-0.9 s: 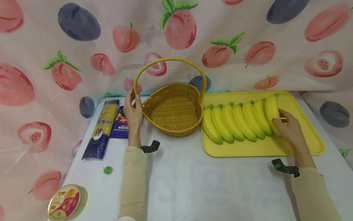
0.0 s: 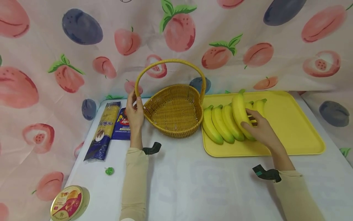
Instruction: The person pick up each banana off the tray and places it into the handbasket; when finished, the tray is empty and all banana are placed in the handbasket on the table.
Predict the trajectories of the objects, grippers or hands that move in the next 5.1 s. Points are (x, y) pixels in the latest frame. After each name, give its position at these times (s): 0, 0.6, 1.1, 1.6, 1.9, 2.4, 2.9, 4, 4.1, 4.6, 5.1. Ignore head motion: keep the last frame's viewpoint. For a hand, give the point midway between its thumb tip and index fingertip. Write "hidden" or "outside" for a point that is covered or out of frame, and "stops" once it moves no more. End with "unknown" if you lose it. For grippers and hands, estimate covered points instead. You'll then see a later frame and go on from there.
yellow banana: (239, 114) (219, 118) (199, 118) (181, 111) (172, 109) (164, 109) (161, 116) stops
right hand: (243, 116) (224, 122) (203, 122) (184, 111) (175, 108) (166, 112) (163, 117) (168, 110) (170, 111) (191, 110) (220, 106)

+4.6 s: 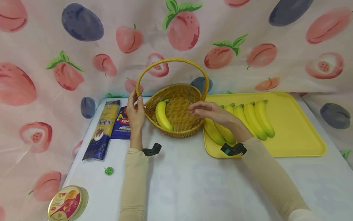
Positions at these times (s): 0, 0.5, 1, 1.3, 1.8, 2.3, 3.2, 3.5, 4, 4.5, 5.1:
yellow banana: (263, 118) (263, 118) (263, 118) (263, 118) (265, 114) (266, 118) (247, 116) (235, 116) (220, 118) (205, 120) (188, 111)
right hand: (193, 110) (223, 107) (248, 108) (257, 109) (266, 110) (266, 112) (247, 109) (235, 111) (219, 116) (203, 114) (186, 105)

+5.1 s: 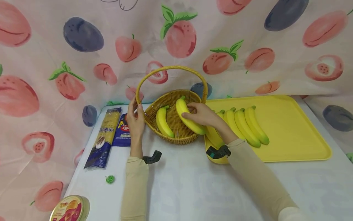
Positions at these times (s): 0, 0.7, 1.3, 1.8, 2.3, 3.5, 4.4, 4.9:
yellow banana: (186, 117) (176, 118) (174, 120) stops
yellow banana: (254, 125) (254, 125) (254, 125) (254, 125) (254, 125) (254, 123) (250, 120) (237, 121)
right hand: (185, 110) (175, 112) (172, 114) (174, 108) (185, 112) (252, 113) (250, 113) (238, 114)

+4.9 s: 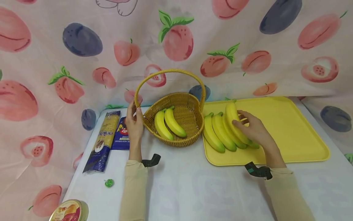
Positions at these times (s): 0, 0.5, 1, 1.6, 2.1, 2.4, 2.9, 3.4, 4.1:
yellow banana: (234, 123) (219, 128) (201, 131) (184, 116) (181, 114) (181, 119) (182, 122) stops
right hand: (236, 116) (221, 125) (204, 129) (185, 111) (180, 109) (180, 113) (181, 116) (186, 119) (218, 119)

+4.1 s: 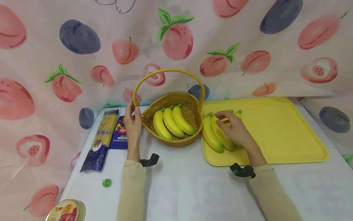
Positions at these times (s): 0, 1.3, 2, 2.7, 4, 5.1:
yellow banana: (238, 116) (238, 132) (233, 130) (215, 133) (165, 113) (155, 125)
right hand: (217, 119) (239, 123) (233, 120) (213, 123) (166, 111) (159, 116)

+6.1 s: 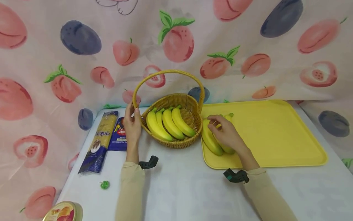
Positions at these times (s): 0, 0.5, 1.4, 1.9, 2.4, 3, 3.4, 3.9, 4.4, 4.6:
yellow banana: (228, 118) (228, 118) (231, 132) (217, 133) (197, 130) (174, 121) (167, 123) stops
right hand: (208, 122) (229, 120) (229, 124) (214, 128) (193, 124) (172, 113) (165, 116) (164, 116) (184, 123) (193, 126)

